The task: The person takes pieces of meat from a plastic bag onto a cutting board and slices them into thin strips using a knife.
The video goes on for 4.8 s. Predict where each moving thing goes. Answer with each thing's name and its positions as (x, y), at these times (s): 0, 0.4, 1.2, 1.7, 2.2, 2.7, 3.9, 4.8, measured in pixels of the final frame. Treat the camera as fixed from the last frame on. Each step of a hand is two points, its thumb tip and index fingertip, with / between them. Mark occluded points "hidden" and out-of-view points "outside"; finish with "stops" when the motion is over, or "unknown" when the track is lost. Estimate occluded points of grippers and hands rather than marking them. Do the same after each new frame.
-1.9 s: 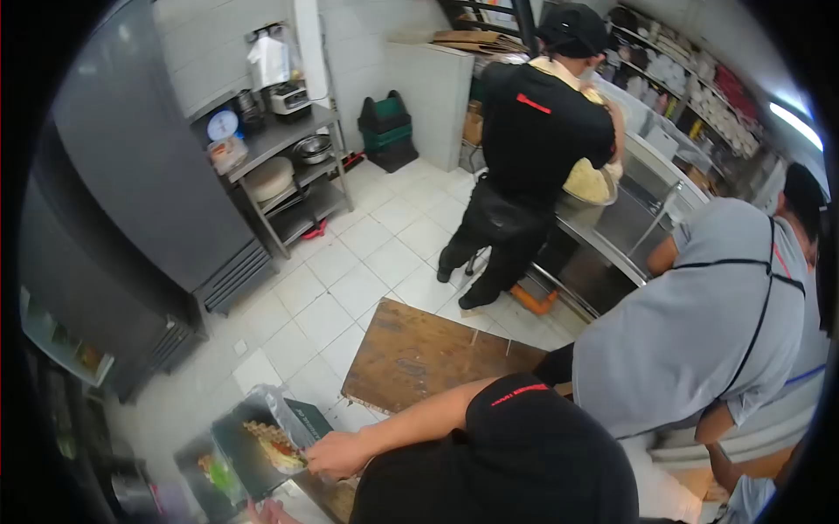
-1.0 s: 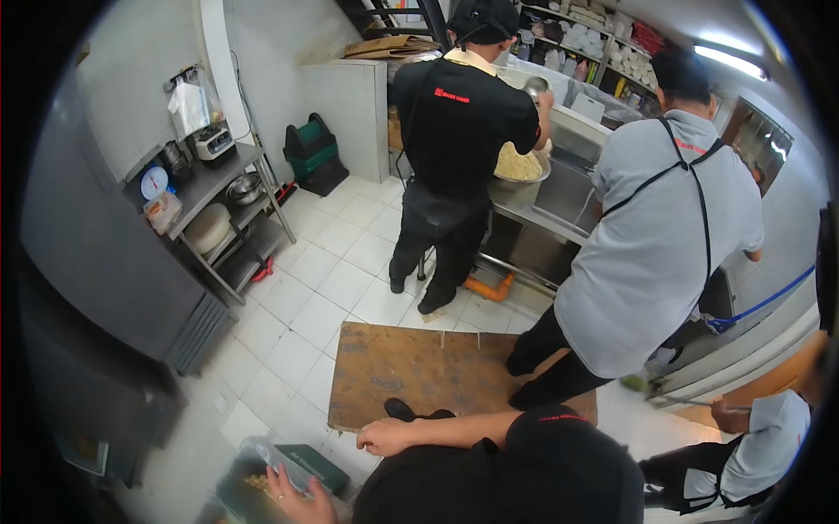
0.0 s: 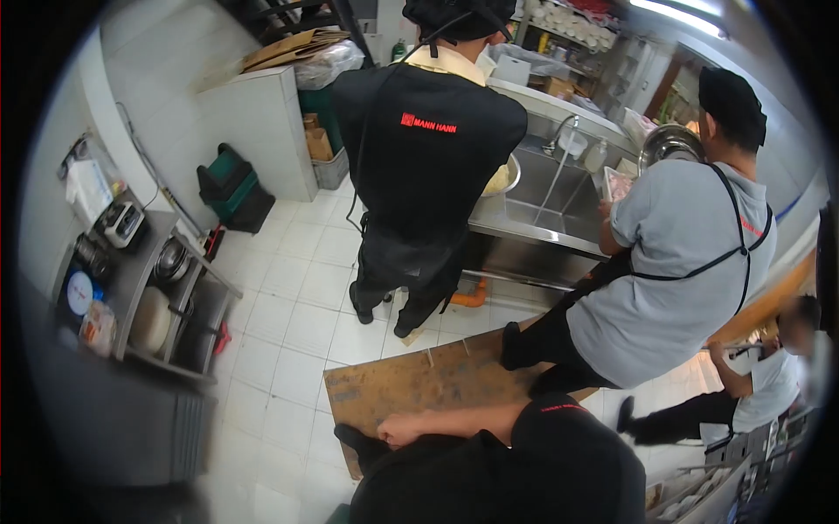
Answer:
left hand: (355, 513)/(344, 510) (266, 470)/(264, 469) (234, 436)/(236, 441) unknown
right hand: (390, 440)/(385, 440) (418, 401)/(420, 397) (338, 344)/(345, 349) unknown

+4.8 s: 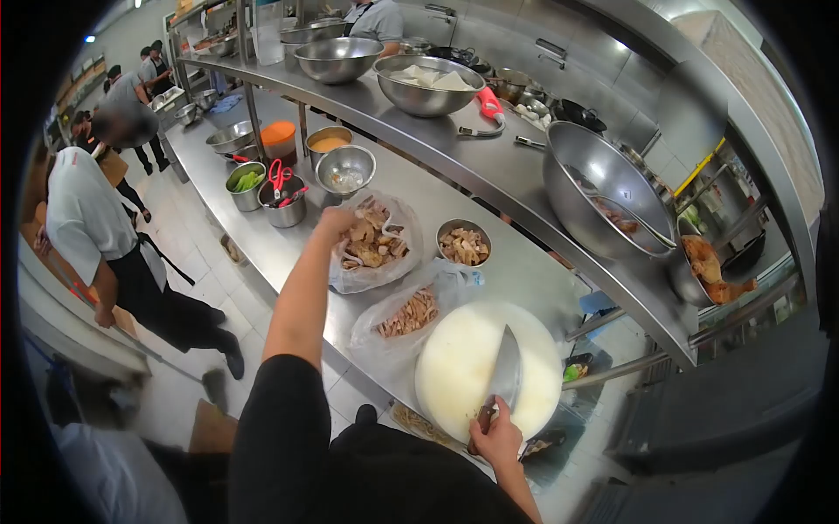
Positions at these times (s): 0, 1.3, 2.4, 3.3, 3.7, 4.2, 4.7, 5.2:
large knife with brown handle: (501, 380) (487, 377) (501, 370) (499, 377) (482, 388) (473, 385) (490, 380) (474, 383)
small piece of browned meat: (351, 225) (487, 408) (483, 409) stops
left hand: (354, 225)/(349, 221) (476, 408)/(480, 398) (474, 410)/(475, 401) (471, 412)/(474, 404) stops
right hand: (474, 425)/(499, 399) (516, 420)/(525, 416) (523, 425)/(531, 421) (519, 429)/(528, 426) (505, 429)/(514, 428) (497, 428)/(508, 425) (512, 428)/(523, 425) (494, 426)/(504, 423)

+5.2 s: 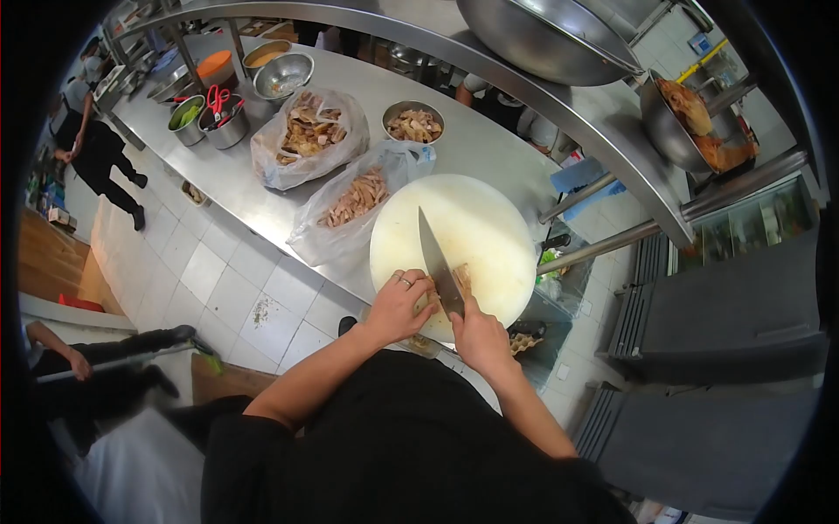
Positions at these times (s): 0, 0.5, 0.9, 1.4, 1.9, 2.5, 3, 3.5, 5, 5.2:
large knife with brown handle: (442, 274) (457, 260) (438, 276) (452, 263) (464, 294) (466, 278) (428, 231) (455, 252) (499, 270) (494, 278)
small piece of browned meat: (437, 293) (431, 296) (451, 286) (431, 294) (427, 298) (451, 275) (371, 200) (357, 197) hidden hidden
thick piece of pinkish meat: hidden hidden hidden hidden hidden hidden hidden (303, 120) (451, 247) (456, 252)
left hand: (433, 306)/(432, 286) (416, 305)/(415, 289) (427, 304)/(430, 288) (413, 302)/(410, 288) (426, 306)/(428, 290) (472, 287)/(466, 253) (381, 168)/(381, 164) (307, 123)/(307, 108) (443, 274)/(453, 235) (447, 271)/(455, 229)
right hand: (455, 314)/(469, 310) (466, 312)/(480, 307) (450, 320)/(463, 315) (456, 314)/(470, 310) (475, 323)/(480, 326) (464, 315)/(461, 317) (433, 260)/(430, 262) (456, 283)/(454, 282) (494, 308)/(495, 311) (490, 314)/(491, 316)

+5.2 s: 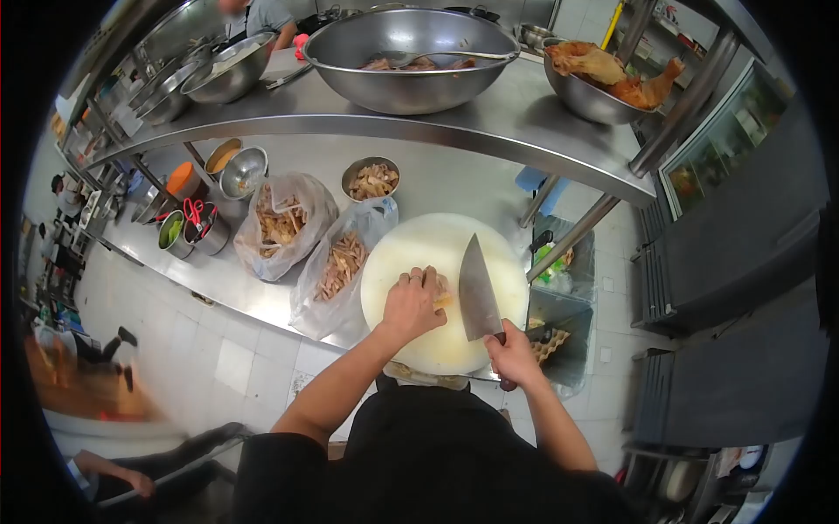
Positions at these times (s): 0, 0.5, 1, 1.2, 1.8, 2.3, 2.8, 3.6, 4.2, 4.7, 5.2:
large knife with brown handle: (481, 301) (484, 293) (465, 292) (464, 294) (464, 292) (453, 292) (454, 290) (440, 304) (416, 281) (425, 288) (440, 306)
thick piece of pinkish meat: (438, 290) (435, 282) (425, 292) (428, 294) (433, 291) (423, 288) (415, 286) (411, 297) (413, 293) (422, 299) (431, 299)
left hand: (436, 310)/(430, 269) (438, 300)/(427, 267) (427, 316)/(424, 284) (430, 313)/(423, 278) (431, 308)/(430, 274) (418, 300)/(421, 264) (406, 302)/(397, 271) (413, 298)/(407, 283) (411, 298)/(403, 283) (413, 303)/(404, 291) (414, 310)/(405, 297)
right hand: (487, 336)/(490, 338) (487, 332)/(491, 331) (480, 327)/(486, 323) (481, 328)/(488, 322) (481, 326)/(487, 318) (471, 328)/(478, 321) (471, 333)/(479, 326) (467, 340)/(473, 331) (443, 319)/(445, 305) (451, 318)/(454, 307) (468, 339)/(473, 327)

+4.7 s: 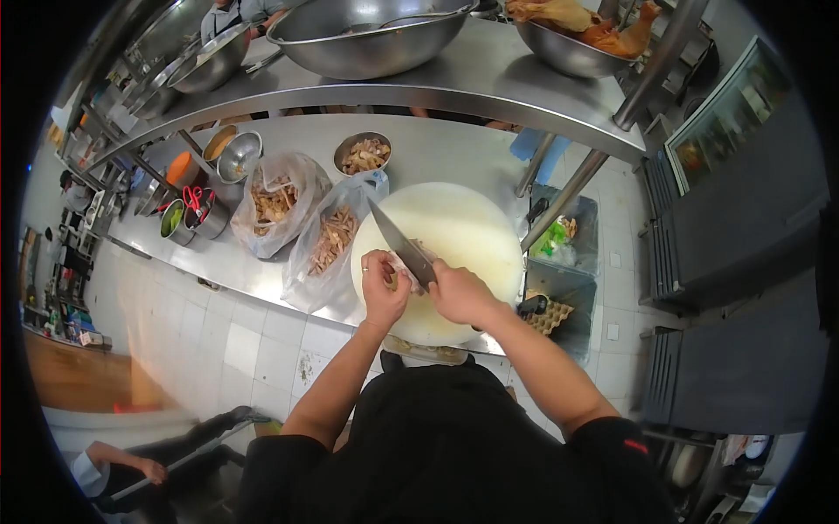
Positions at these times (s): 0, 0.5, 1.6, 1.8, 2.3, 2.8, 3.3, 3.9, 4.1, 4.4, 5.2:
large knife with brown handle: (410, 255) (424, 273) (437, 273) (431, 276) (420, 265) (410, 260) (415, 265) (433, 284) (429, 282) (421, 277) (448, 272)
thick piece of pinkish meat: (409, 267) (419, 268) (430, 262) (428, 260) (422, 257) (421, 256) (421, 258) (426, 260) (423, 259) (423, 260) (437, 266)
left hand: (400, 272)/(391, 260) (402, 279)/(392, 266) (420, 280)/(413, 266) (422, 280)/(414, 265) (421, 278)/(414, 264) (419, 278)/(413, 264) (419, 281)/(413, 267) (423, 281)/(417, 266) (421, 281)/(415, 266) (418, 281)/(411, 267) (435, 301)/(422, 266)
right hand: (437, 286)/(441, 275) (453, 307)/(460, 295) (472, 312)/(483, 301) (476, 313)/(481, 301) (446, 283)/(467, 280) (438, 271)/(460, 286) (444, 290)/(453, 283) (461, 306)/(471, 299) (462, 305)/(469, 299) (453, 311)/(460, 305) (478, 305)/(486, 301)

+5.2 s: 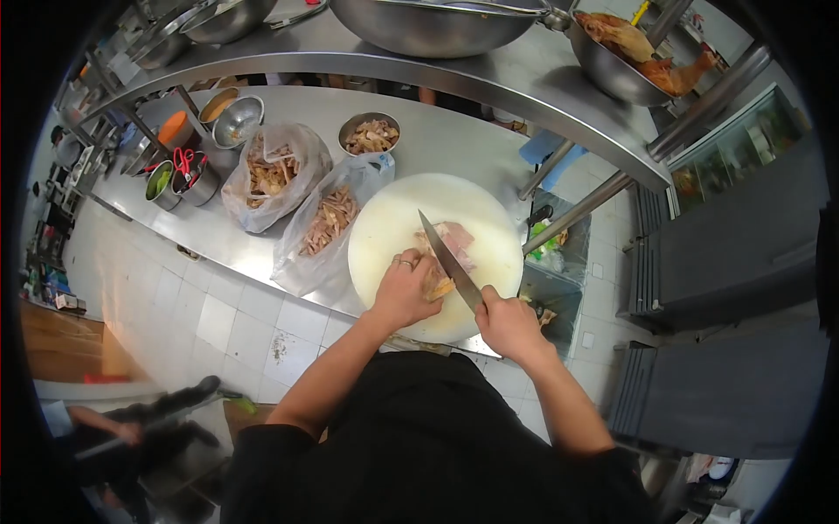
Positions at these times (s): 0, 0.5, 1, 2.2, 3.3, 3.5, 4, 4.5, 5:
large knife with brown handle: (455, 270) (447, 267) (443, 266) (426, 256) (413, 279) (423, 274) (422, 269) (420, 267) (413, 269)
thick piece of pinkish meat: (442, 262) (428, 275) (422, 286) (407, 294) (407, 296) (410, 296) (408, 299) stops
left hand: (435, 298)/(426, 260) (414, 311)/(412, 280) (417, 306)/(407, 279) (398, 302)/(396, 293) (394, 302)/(393, 296) stops
right hand: (482, 307)/(490, 303) (473, 302)/(481, 299) (470, 307)/(479, 304) (452, 294)/(462, 290) (441, 309)/(452, 302) (451, 301)/(459, 294) (446, 295)/(456, 291) (445, 296)/(456, 291) (440, 300)/(451, 294)

